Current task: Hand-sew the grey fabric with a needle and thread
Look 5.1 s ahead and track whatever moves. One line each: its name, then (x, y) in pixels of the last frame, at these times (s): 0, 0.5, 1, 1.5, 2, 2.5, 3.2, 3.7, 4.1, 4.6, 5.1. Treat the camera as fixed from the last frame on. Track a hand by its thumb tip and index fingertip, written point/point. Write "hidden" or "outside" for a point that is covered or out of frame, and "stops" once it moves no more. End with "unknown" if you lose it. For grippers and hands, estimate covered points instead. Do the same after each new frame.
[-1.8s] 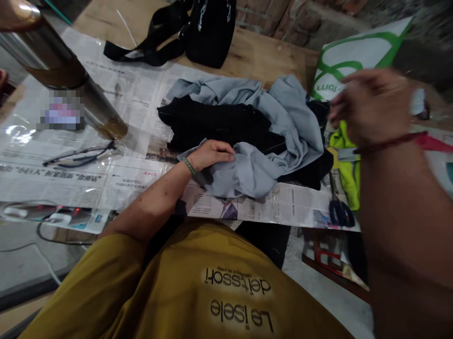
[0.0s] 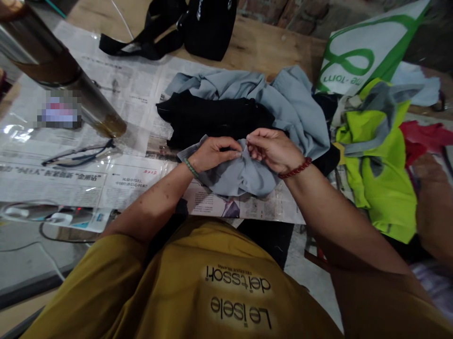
grey fabric: (245, 173) (243, 174) (234, 174) (233, 173) (231, 173) (232, 174) (232, 174) (240, 171) (246, 171) stops
sewing needle with thread: (246, 141) (241, 151) (241, 152) (242, 154) (242, 155) (242, 156) (242, 155) (284, 141) (339, 146) (356, 188) (401, 189)
left hand: (242, 155)/(241, 154) (243, 150)/(240, 150) (241, 151)/(237, 152) (240, 155)/(239, 153) (242, 156)/(240, 154) (242, 155)/(240, 156) (242, 159)/(236, 156) (238, 161)/(232, 159) (232, 161)/(230, 159) (228, 162)/(226, 159) (229, 162)/(226, 159)
right hand: (242, 135)/(249, 143) (237, 143)/(245, 151) (246, 162)/(246, 156) (246, 154)/(242, 155) (238, 164)/(241, 154) (246, 157)/(245, 157) (248, 156)/(248, 155) (280, 139)/(283, 142) (336, 148)/(329, 148) (356, 187)/(356, 189) (396, 189)/(403, 190)

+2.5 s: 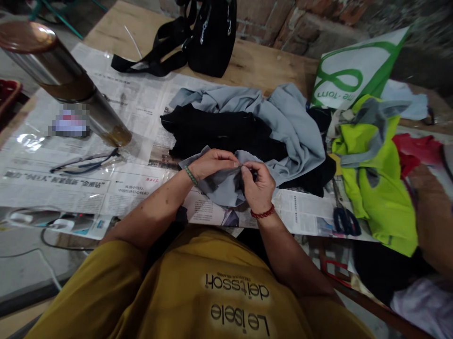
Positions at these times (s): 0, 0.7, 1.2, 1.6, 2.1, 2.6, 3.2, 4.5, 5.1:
grey fabric: (231, 184) (230, 184) (238, 181) (244, 180) (247, 180) (247, 181) (231, 180) (224, 184) (236, 183)
sewing needle with thread: (241, 167) (241, 166) (280, 154) (330, 160) (350, 199) (393, 201) (236, 180) (238, 165) (238, 156)
left hand: (240, 166)/(239, 167) (240, 170)/(235, 166) (237, 171)/(231, 169) (231, 172)/(229, 169) (227, 172)/(226, 168) (228, 172)/(225, 169) (232, 169)/(229, 167) (239, 165)/(235, 160) (238, 165)/(239, 163)
right hand: (245, 168)/(243, 167) (246, 167)/(246, 166) (276, 152)/(279, 154) (327, 162)/(321, 162) (350, 198)/(350, 200) (388, 201)/(395, 202) (235, 180)/(233, 185) (238, 163)/(236, 167) (244, 155)/(240, 157)

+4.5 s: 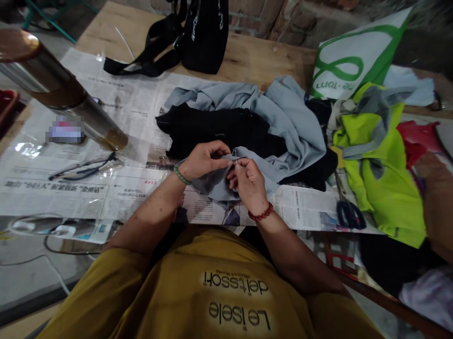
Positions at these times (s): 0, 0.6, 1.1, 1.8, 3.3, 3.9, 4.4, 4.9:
grey fabric: (222, 183) (233, 182) (230, 181) (230, 182) (241, 176) (241, 176) (240, 176) (234, 180)
sewing needle with thread: (235, 163) (234, 155) (232, 158) (236, 153) (334, 62) (385, 35) (266, 128) (248, 153)
left hand: (235, 163)/(232, 158) (234, 163)/(236, 161) (232, 162)/(233, 162) (232, 158)/(231, 161) (227, 159)/(226, 160) (226, 162)/(223, 160) (226, 159)/(222, 158) (231, 165)/(227, 164)
right hand: (234, 161)/(233, 165) (240, 153)/(236, 155) (232, 156)/(232, 157) (234, 154)/(237, 145) (339, 68)/(324, 65) (395, 37)/(379, 36) (268, 128)/(266, 128) (249, 155)/(247, 155)

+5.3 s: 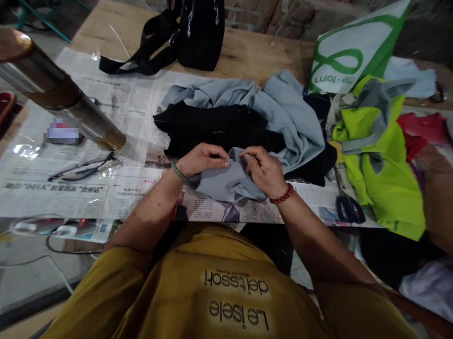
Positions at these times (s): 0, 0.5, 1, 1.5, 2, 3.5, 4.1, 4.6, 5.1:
sewing needle with thread: (243, 154) (233, 156) (231, 160) (231, 162) (233, 160) (271, 132) (319, 84) (362, 53) (318, 100)
right hand: (244, 156)/(241, 156) (239, 159)/(230, 161) (236, 163)/(230, 164) (233, 163)/(229, 165) (238, 164)/(234, 157) (269, 131)/(266, 126) (330, 94)/(316, 85) (376, 54)/(354, 50) (371, 47)/(370, 44)

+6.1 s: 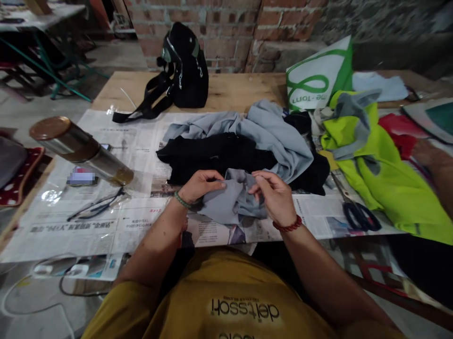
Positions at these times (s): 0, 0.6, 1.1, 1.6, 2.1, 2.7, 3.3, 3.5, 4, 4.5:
grey fabric: (236, 197) (230, 197) (227, 201) (226, 201) (233, 200) (231, 199) (230, 199) (231, 199) (237, 197) (238, 196)
sewing needle with thread: (253, 178) (232, 193) (230, 188) (228, 188) (231, 178) (233, 177) (241, 169) (244, 164) (265, 142) (295, 116)
right hand: (256, 176)/(252, 176) (234, 197)/(229, 201) (232, 192)/(230, 197) (233, 197)/(228, 197) (235, 178)/(231, 176) (236, 171)/(238, 175) (245, 160)/(248, 165) (245, 158)/(248, 159) (268, 136)/(270, 137) (299, 114)/(296, 113)

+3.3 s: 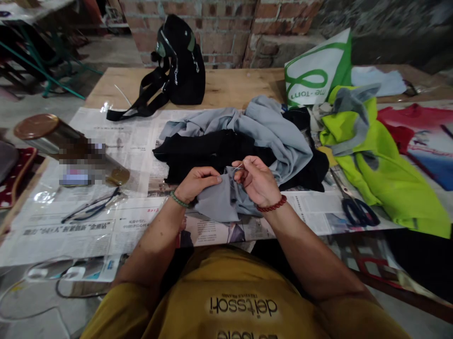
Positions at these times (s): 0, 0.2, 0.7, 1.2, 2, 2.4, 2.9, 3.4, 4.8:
grey fabric: (229, 198) (230, 198) (236, 195) (237, 194) (233, 197) (247, 199) stops
sewing needle with thread: (239, 167) (243, 161) (263, 138) (295, 110) (271, 172) (284, 178) stops
right hand: (244, 157)/(246, 162) (243, 155)/(246, 156) (267, 132)/(268, 133) (298, 108)/(296, 107) (267, 169)/(264, 169) (287, 175)/(282, 174) (289, 177)/(285, 175) (287, 176)/(290, 171) (288, 172)/(289, 173)

